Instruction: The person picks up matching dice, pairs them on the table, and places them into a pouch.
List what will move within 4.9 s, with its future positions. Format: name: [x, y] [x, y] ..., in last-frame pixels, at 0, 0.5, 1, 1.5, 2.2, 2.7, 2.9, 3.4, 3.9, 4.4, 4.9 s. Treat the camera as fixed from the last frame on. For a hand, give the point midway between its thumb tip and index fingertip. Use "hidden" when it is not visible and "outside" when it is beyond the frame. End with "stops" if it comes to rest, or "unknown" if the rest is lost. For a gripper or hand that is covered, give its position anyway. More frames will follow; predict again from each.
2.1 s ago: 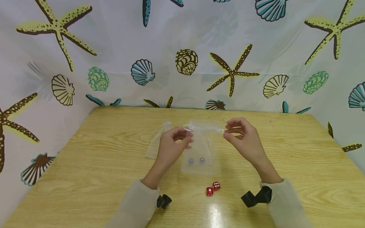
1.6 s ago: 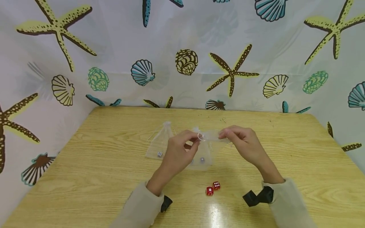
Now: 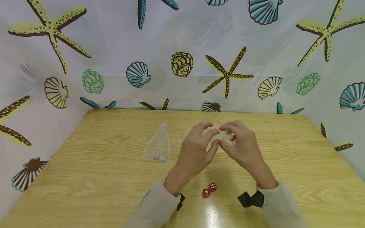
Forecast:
sheer white drawstring pouch: [222, 137] [216, 139] [217, 136] [220, 146] [219, 149] [220, 150] stops
red die with white pips: [213, 187] [213, 187] [213, 187] [213, 187] [213, 187] [213, 187] [213, 187] [212, 187] [214, 180] [224, 162] [219, 151]
left hand: [206, 135] [198, 135] [200, 133] [202, 141] [202, 143] stops
right hand: [206, 133] [205, 133] [208, 134] [208, 144] [212, 163] [204, 175] [203, 177] [201, 182] [202, 175] [211, 158] [208, 148]

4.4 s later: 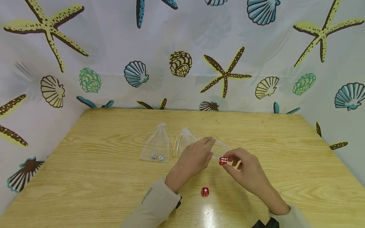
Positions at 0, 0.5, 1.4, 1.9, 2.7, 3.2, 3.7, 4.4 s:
red die with white pips: [223, 161] [218, 150] hidden hidden [216, 143] [215, 146] stops
left hand: [201, 144] [202, 144] [202, 145] [203, 144] [202, 148] [200, 151] [200, 149] [199, 147]
right hand: [210, 157] [207, 147] [213, 147] [213, 145] [213, 144] [212, 145] [210, 146] [205, 173]

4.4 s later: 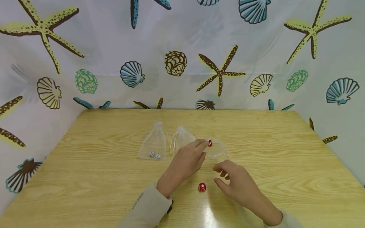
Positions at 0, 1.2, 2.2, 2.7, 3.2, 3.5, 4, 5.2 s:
red die with white pips: [202, 187] [202, 188] [221, 155] [217, 147] [219, 148] [213, 143] [215, 144] [219, 145]
left hand: [195, 145] [196, 145] [196, 145] [198, 145] [198, 145] [198, 144] [196, 144] [194, 137]
right hand: [201, 170] [190, 183] [207, 153] [204, 145] [206, 145] [206, 145] [208, 145] [217, 137]

